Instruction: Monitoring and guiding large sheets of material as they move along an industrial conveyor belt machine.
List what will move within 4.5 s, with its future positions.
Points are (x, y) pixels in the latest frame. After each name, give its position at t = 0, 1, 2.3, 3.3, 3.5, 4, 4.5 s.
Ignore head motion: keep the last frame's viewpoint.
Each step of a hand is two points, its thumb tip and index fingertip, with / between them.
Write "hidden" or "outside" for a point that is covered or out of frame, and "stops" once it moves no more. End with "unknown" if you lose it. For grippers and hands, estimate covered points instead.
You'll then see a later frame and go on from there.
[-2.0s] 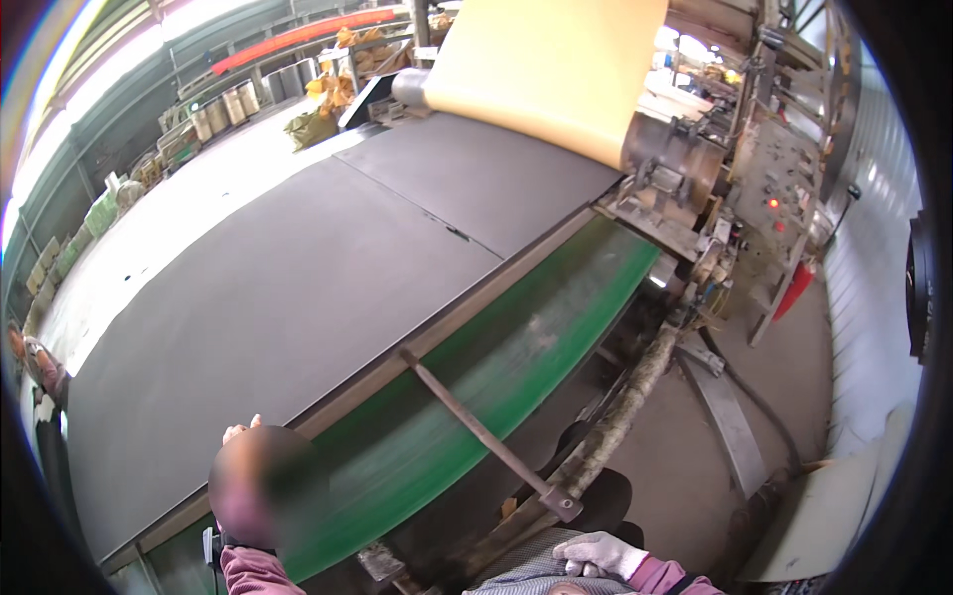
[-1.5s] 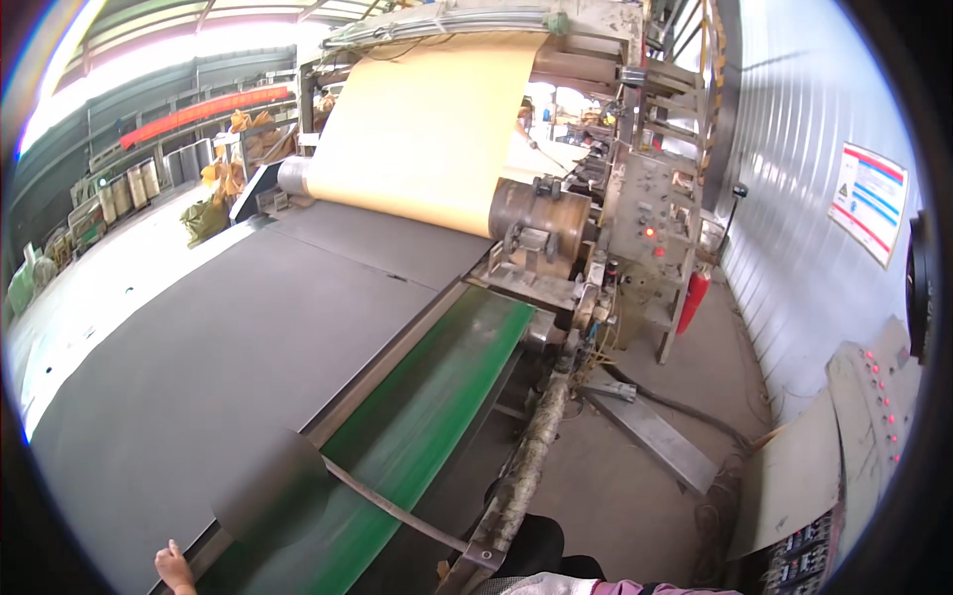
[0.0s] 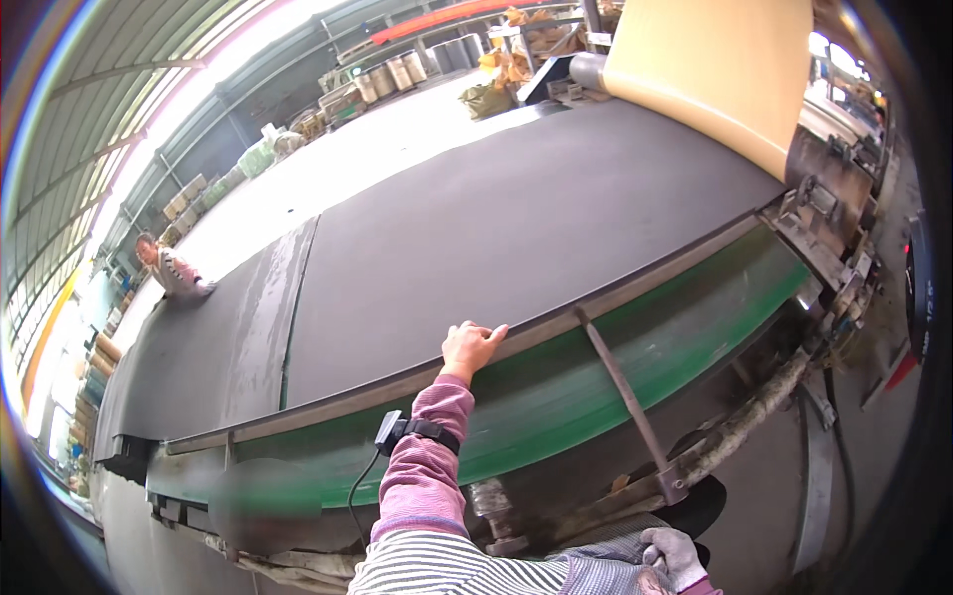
large dark gray foam sheet: (514, 238) (589, 210) (692, 155) hidden hidden hidden hidden
large dark gray foam sheet with pale stains: (209, 350) (209, 350) (447, 243) (487, 225) (530, 216) (551, 204) (572, 204)
left hand: (503, 328)/(486, 332) (530, 323)/(520, 326) (365, 370)/(364, 366) (618, 283)/(600, 288) (584, 305)/(587, 296) (467, 340)/(452, 350) (453, 340)/(436, 355)

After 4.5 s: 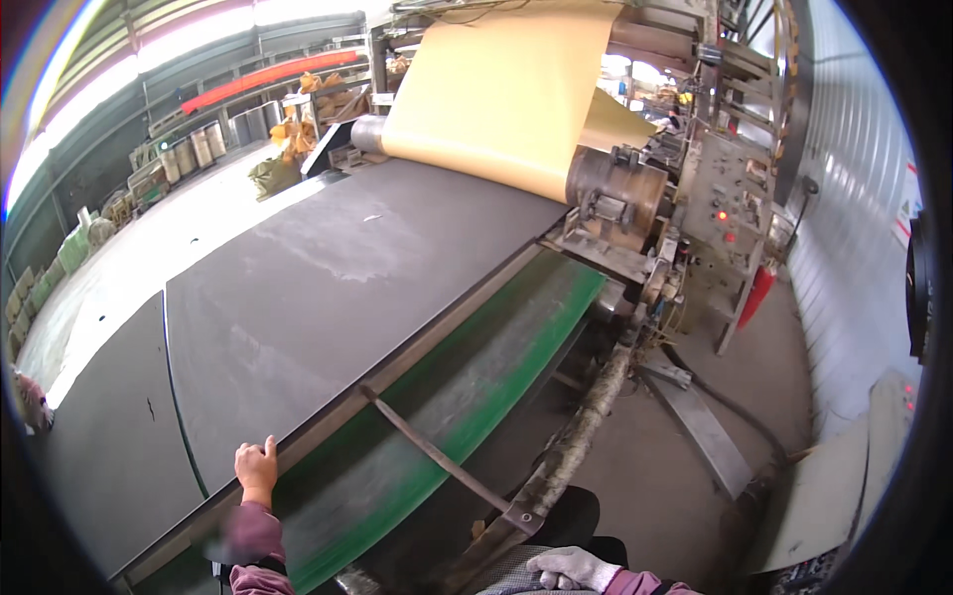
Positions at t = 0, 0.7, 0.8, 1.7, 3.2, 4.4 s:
large dark gray foam sheet with pale stains: (343, 283) (376, 264) (376, 264) (376, 264) hidden hidden
large dark gray foam sheet: (112, 446) (171, 409) (175, 406) (247, 345) (313, 303) (369, 283)
left hand: (270, 438)/(261, 456) (199, 473)/(195, 492) (198, 480)/(193, 499) (201, 466)/(203, 486) (263, 438)/(262, 426) (369, 383)/(348, 389)
right hand: (541, 562)/(533, 567) (548, 559)/(542, 566) (549, 559)/(542, 566) (551, 561)/(541, 569) (762, 573)/(741, 571) (681, 580)/(678, 567)

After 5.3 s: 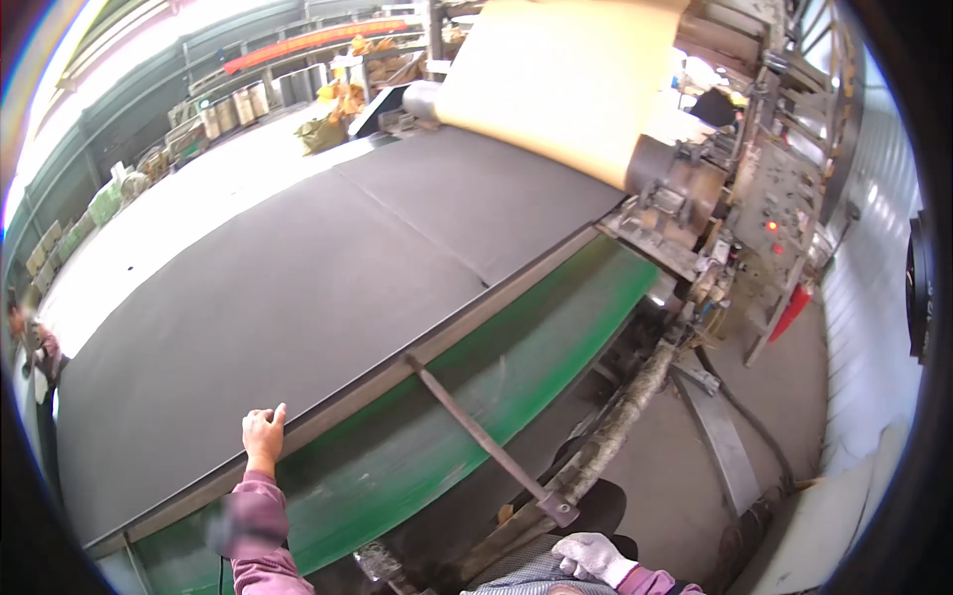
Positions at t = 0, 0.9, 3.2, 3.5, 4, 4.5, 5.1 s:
large dark gray foam sheet: (246, 320) (358, 261) hidden (468, 205) stops
large dark gray foam sheet: hidden hidden hidden (183, 358) (237, 332) (313, 287) (332, 265)
left hand: (282, 410)/(272, 415) (324, 399)/(305, 410) unknown

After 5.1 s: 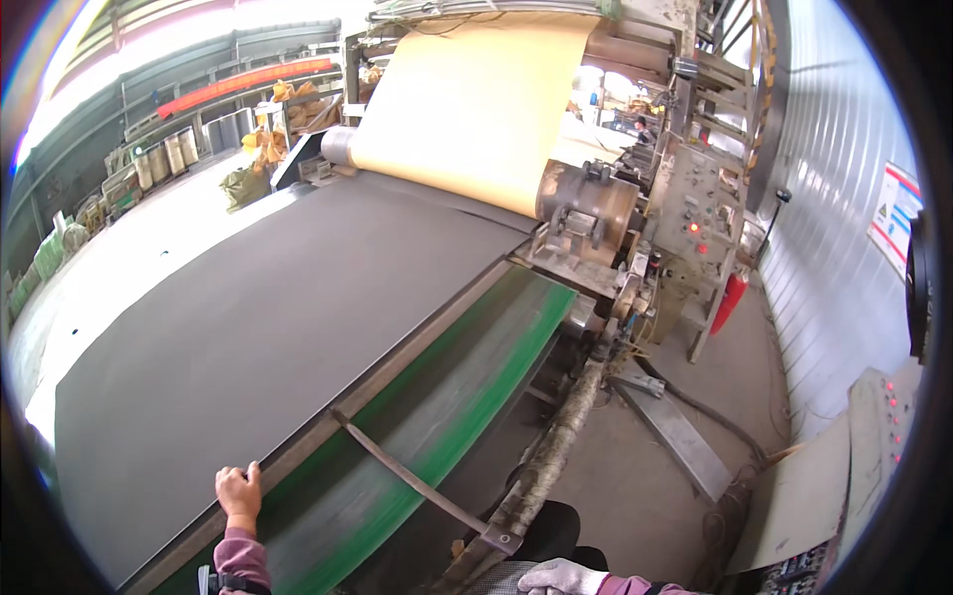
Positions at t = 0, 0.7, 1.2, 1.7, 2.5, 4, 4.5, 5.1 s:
large dark gray foam sheet: (253, 327) (270, 335) (264, 326) (313, 299) (365, 267) hidden hidden hidden
large dark gray foam sheet: hidden hidden hidden hidden (160, 410) (258, 335) (293, 337) (311, 341)
left hand: (252, 465)/(244, 480) (252, 461)/(240, 458) (280, 447)/(266, 450) (249, 459)/(241, 472) (189, 470)/(187, 480) (258, 459)/(247, 475) (301, 425)/(280, 414) (244, 459)/(234, 453)
right hand: (529, 579)/(526, 587) (527, 582)/(524, 587) (532, 575)/(528, 584) (524, 578)/(518, 584) (532, 574)/(527, 581) (526, 575)/(518, 580) (522, 581)/(506, 578) (519, 578)/(504, 581)

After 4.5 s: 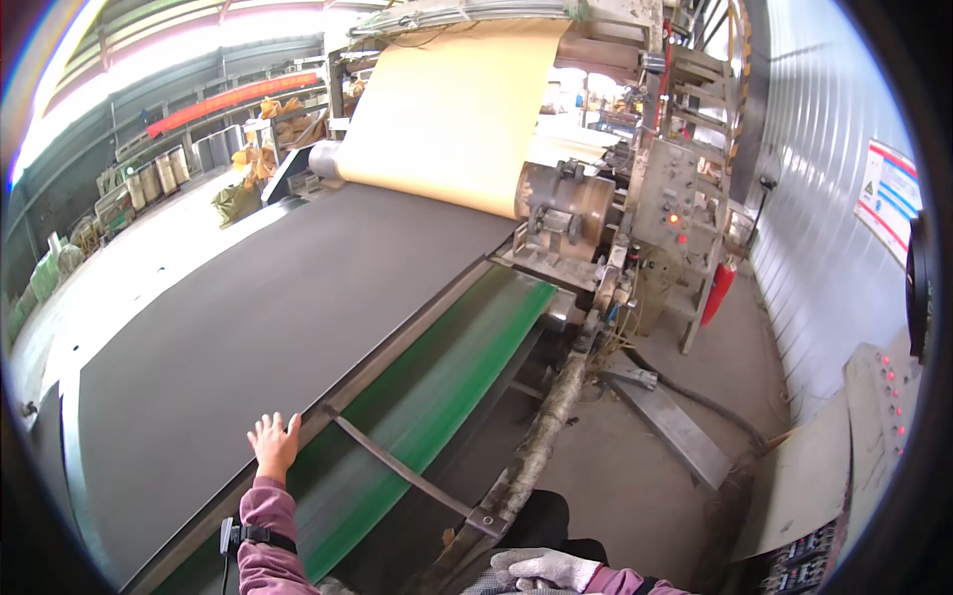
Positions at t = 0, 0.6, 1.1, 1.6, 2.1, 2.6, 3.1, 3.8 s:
large dark gray foam sheet: (276, 320) (291, 324) (260, 355) (380, 248) (380, 248) (380, 248) hidden hidden
large dark gray foam sheet: hidden hidden hidden (126, 445) (186, 379) (198, 379) (259, 326) (286, 319)
left hand: (294, 424)/(275, 416) (242, 459)/(232, 455) (249, 455)/(233, 452) (238, 461)/(235, 451) (209, 470)/(208, 485) (178, 494)/(181, 509) (251, 460)/(244, 471) (313, 412)/(302, 403)

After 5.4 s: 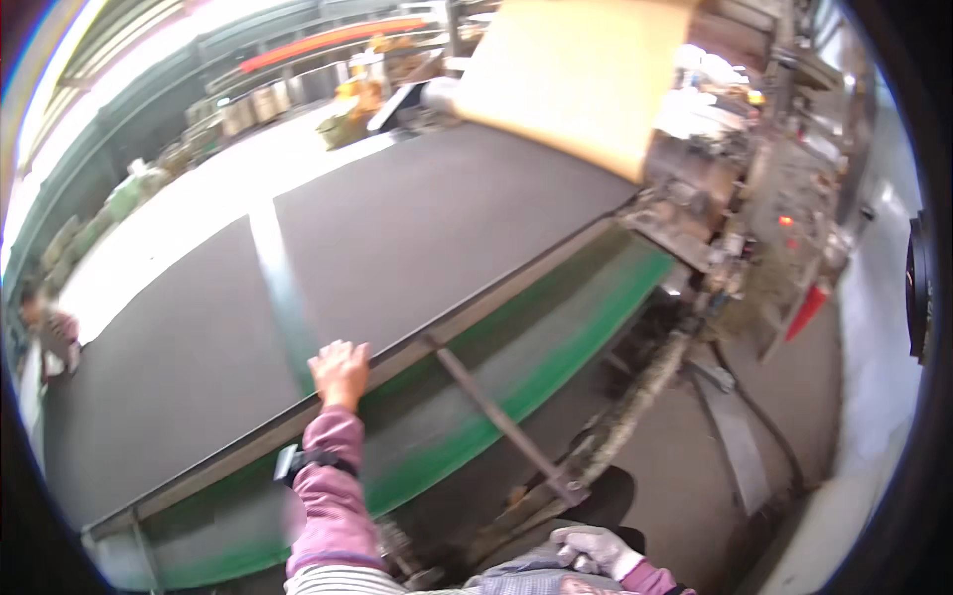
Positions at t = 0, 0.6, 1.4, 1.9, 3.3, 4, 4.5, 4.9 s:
large dark gray foam sheet: (439, 231) (463, 203) (463, 203) hidden hidden hidden hidden hidden
large dark gray foam sheet: (164, 372) (224, 333) (309, 286) (372, 257) (402, 246) (422, 238) (466, 208) (466, 208)
large dark gray foam sheet: hidden hidden hidden hidden (161, 382) (161, 382) (241, 325) (289, 299)
left hand: (351, 356)/(342, 353) (246, 414)/(234, 426) (232, 417)/(230, 432) (349, 370)/(333, 382) (324, 362)/(311, 358) (331, 362)/(322, 356) (278, 379)/(277, 375) (278, 389)/(268, 403)

